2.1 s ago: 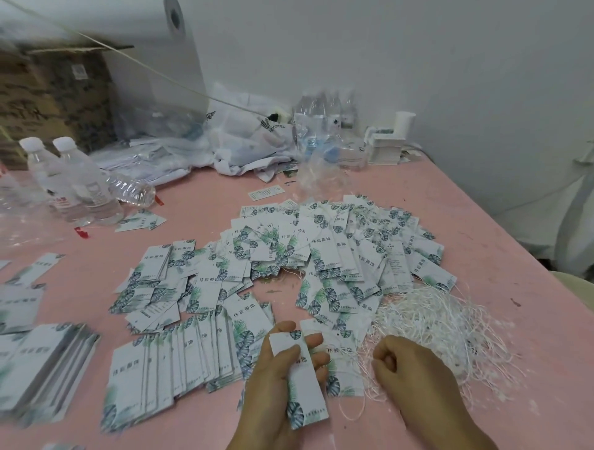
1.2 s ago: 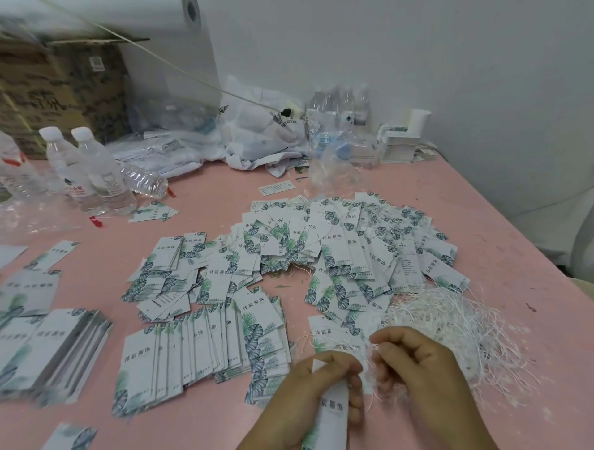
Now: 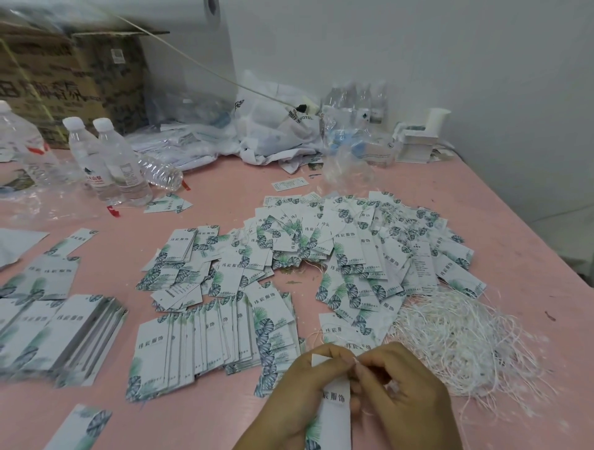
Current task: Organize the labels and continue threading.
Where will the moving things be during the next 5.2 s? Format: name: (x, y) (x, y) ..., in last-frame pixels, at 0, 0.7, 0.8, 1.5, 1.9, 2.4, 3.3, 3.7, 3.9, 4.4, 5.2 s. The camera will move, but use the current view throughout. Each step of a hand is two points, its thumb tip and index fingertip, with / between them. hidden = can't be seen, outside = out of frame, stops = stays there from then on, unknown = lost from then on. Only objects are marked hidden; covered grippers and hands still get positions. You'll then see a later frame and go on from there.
pair of white leaf-print labels: (331, 408) (316, 394) (316, 392) (321, 397) (328, 408) (321, 399) (344, 393) (357, 393) (354, 391) (355, 379) (359, 391)
white tag string: (355, 359) (357, 349) (357, 342) (363, 357) (352, 357) (371, 367) (369, 383) (376, 384) (381, 388) (367, 355) (373, 353)
left hand: (366, 370)/(357, 371) (326, 328)/(329, 337) (321, 326)/(326, 333) (328, 330)/(334, 342) (344, 346)/(352, 363) (307, 317)/(337, 343) (352, 351)/(350, 339) (362, 371)/(371, 353) (355, 361)/(364, 342) (367, 364)/(376, 346) (365, 358)/(380, 354)
right hand: (356, 365)/(355, 367) (383, 368)/(390, 371) (400, 358)/(410, 363) (388, 339)/(389, 351) (351, 370)/(350, 369) (383, 346)/(383, 364) (362, 358)/(359, 373) (370, 352)/(370, 373) (366, 357)/(369, 372) (364, 361)/(370, 376) (370, 361)/(374, 376)

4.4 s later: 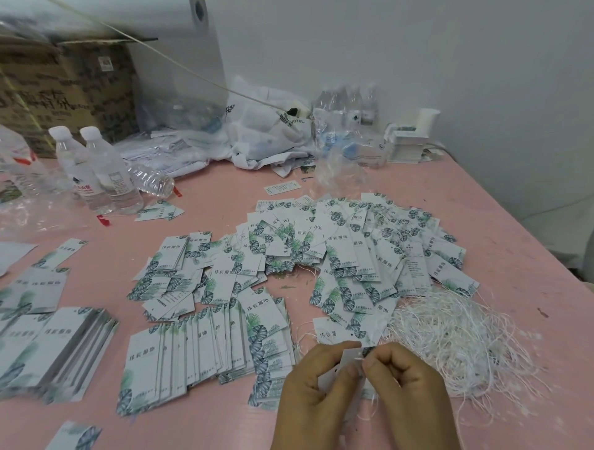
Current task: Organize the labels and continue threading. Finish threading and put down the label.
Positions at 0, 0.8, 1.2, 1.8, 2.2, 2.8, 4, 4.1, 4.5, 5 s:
pair of white leaf-print labels: (349, 385) (353, 397) (346, 401) (346, 408) (338, 413) (332, 403) (338, 392) (340, 393) (345, 396) (352, 400)
white tag string: (361, 360) (367, 357) (355, 365) (381, 375) (342, 364) hidden hidden hidden hidden (347, 356)
left hand: (360, 370)/(368, 351) (357, 364)/(373, 359) (362, 373)/(358, 356) (342, 367)/(331, 348) (347, 363)/(344, 354) (302, 336)/(334, 362) (342, 360)/(354, 354) unknown
right hand: (358, 366)/(363, 381) (364, 366)/(367, 382) (353, 370)/(360, 390) (407, 335)/(397, 329) (340, 374)/(337, 361) (336, 374)/(340, 377) (345, 377)/(348, 368) unknown

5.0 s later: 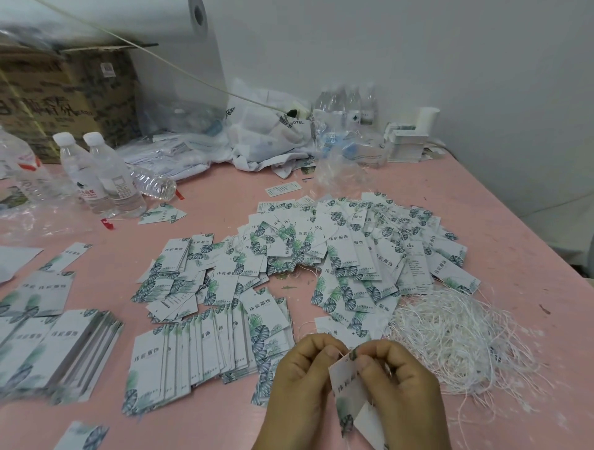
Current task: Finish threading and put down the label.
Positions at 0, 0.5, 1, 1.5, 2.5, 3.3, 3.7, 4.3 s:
pair of white leaf-print labels: (353, 397) (346, 399) (332, 378) (338, 378) (337, 386) (348, 390) (349, 392) (354, 393)
white tag string: (348, 354) (303, 342) (292, 336) (274, 332) (358, 344) (357, 360) (357, 361) (358, 367)
left hand: (345, 346)/(344, 352) (290, 324)/(296, 327) (276, 320)/(282, 320) (255, 312)/(262, 311) (340, 361)/(342, 342) (353, 367)/(357, 366) (353, 368)/(359, 371) (364, 378)/(365, 380)
right hand: (357, 365)/(353, 362) (375, 358)/(362, 338) (357, 384)/(344, 372) (360, 367)/(351, 362) (382, 356)/(366, 334) (361, 360)/(357, 360) (358, 362)/(353, 363) (356, 371)/(356, 378)

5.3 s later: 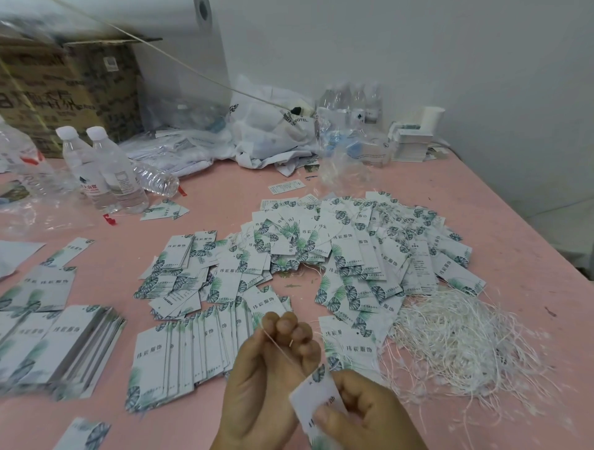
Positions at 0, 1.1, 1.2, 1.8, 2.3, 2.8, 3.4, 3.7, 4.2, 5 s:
pair of white leaf-print labels: (318, 406) (361, 358) (365, 357) (362, 227) (357, 245) stops
white leaf-print label: (265, 305) (265, 305) (265, 305) (265, 305) (265, 305) (265, 305) (274, 311) (292, 302) (358, 360) (348, 354)
white leaf-print label: (148, 367) (148, 367) (148, 367) (148, 367) (148, 367) (148, 367) (148, 367) (144, 354) (154, 354) (307, 348)
left hand: (259, 301)/(284, 300) (366, 364)/(371, 360) (360, 365)/(376, 361) (333, 358)/(350, 354) (311, 342)/(323, 334) (223, 314)/(212, 301) (189, 364)/(183, 346) (153, 356)/(131, 360) (164, 371)/(139, 372) (342, 338)/(343, 330)
right hand: (315, 417)/(304, 388) (364, 377)/(343, 360) (365, 372)/(345, 358) (370, 235)/(366, 236) (390, 335)/(384, 327) (354, 367)/(353, 357) (280, 306)/(301, 318) (300, 298)/(318, 324) (358, 348)/(357, 367) (351, 359)/(347, 363)

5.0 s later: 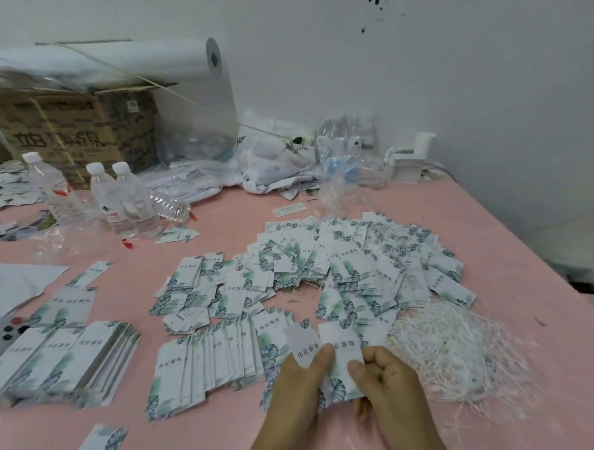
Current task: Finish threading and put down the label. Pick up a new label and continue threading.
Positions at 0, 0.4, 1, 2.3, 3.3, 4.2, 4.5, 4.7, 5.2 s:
white leaf-print label: (343, 359) (312, 351) (302, 352) (303, 365) (298, 357) (352, 398) (352, 399) (330, 375) (329, 376)
white leaf-print label: (305, 353) (279, 344) (274, 347) (294, 361) (288, 355) (341, 396) (342, 397) (321, 375) (321, 376)
white tag string: hidden hidden hidden (357, 359) (362, 343) (387, 355) (392, 369) (406, 362) (350, 365)
left hand: (338, 345)/(340, 339) (318, 356)/(314, 336) (304, 341)/(310, 328) (313, 358)/(323, 354) (311, 352)/(325, 336) (363, 409)/(381, 395) (364, 406)/(379, 395) (345, 387)/(357, 372) (342, 380)/(354, 365)
right hand: (347, 366)/(344, 369) (397, 344)/(395, 338) (337, 360)/(342, 360) (351, 355)/(353, 359) (408, 324)/(410, 334) (389, 338)/(381, 326) (415, 325)/(410, 313) (420, 331)/(412, 318) (346, 366)/(339, 361)

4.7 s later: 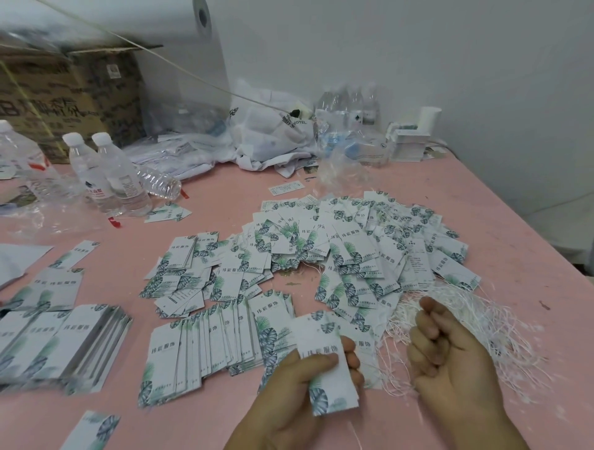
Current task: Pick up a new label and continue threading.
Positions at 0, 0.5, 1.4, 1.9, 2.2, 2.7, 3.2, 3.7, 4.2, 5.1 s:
white leaf-print label: (331, 363) (330, 363) (326, 357) (346, 361) (352, 370) (360, 377) (360, 381) (354, 360) (367, 365) (347, 377)
white leaf-print label: (324, 366) (324, 367) (318, 359) (316, 356) (325, 359) (335, 374) (335, 384) (328, 380) (323, 366) (337, 377)
white tag string: (411, 348) (353, 352) (378, 351) (370, 344) (359, 346) (363, 342) (363, 340) (374, 334) (370, 339) (362, 344)
left hand: (347, 375)/(360, 359) (344, 367)/(357, 352) (315, 327)/(343, 339) (340, 355)/(345, 336) (349, 366)/(351, 346) (337, 337)/(351, 349) (345, 358)/(355, 337) (335, 347)/(341, 338) (317, 344)/(313, 315) (337, 349)/(341, 344)
right hand: (425, 316)/(419, 303) (348, 353)/(341, 348) (374, 334)/(373, 349) (364, 340)/(364, 352) (354, 352)/(354, 358) (358, 345)/(358, 358) (360, 344)/(363, 364) (371, 336)/(377, 361) (367, 337)/(367, 352) (360, 347)/(364, 360)

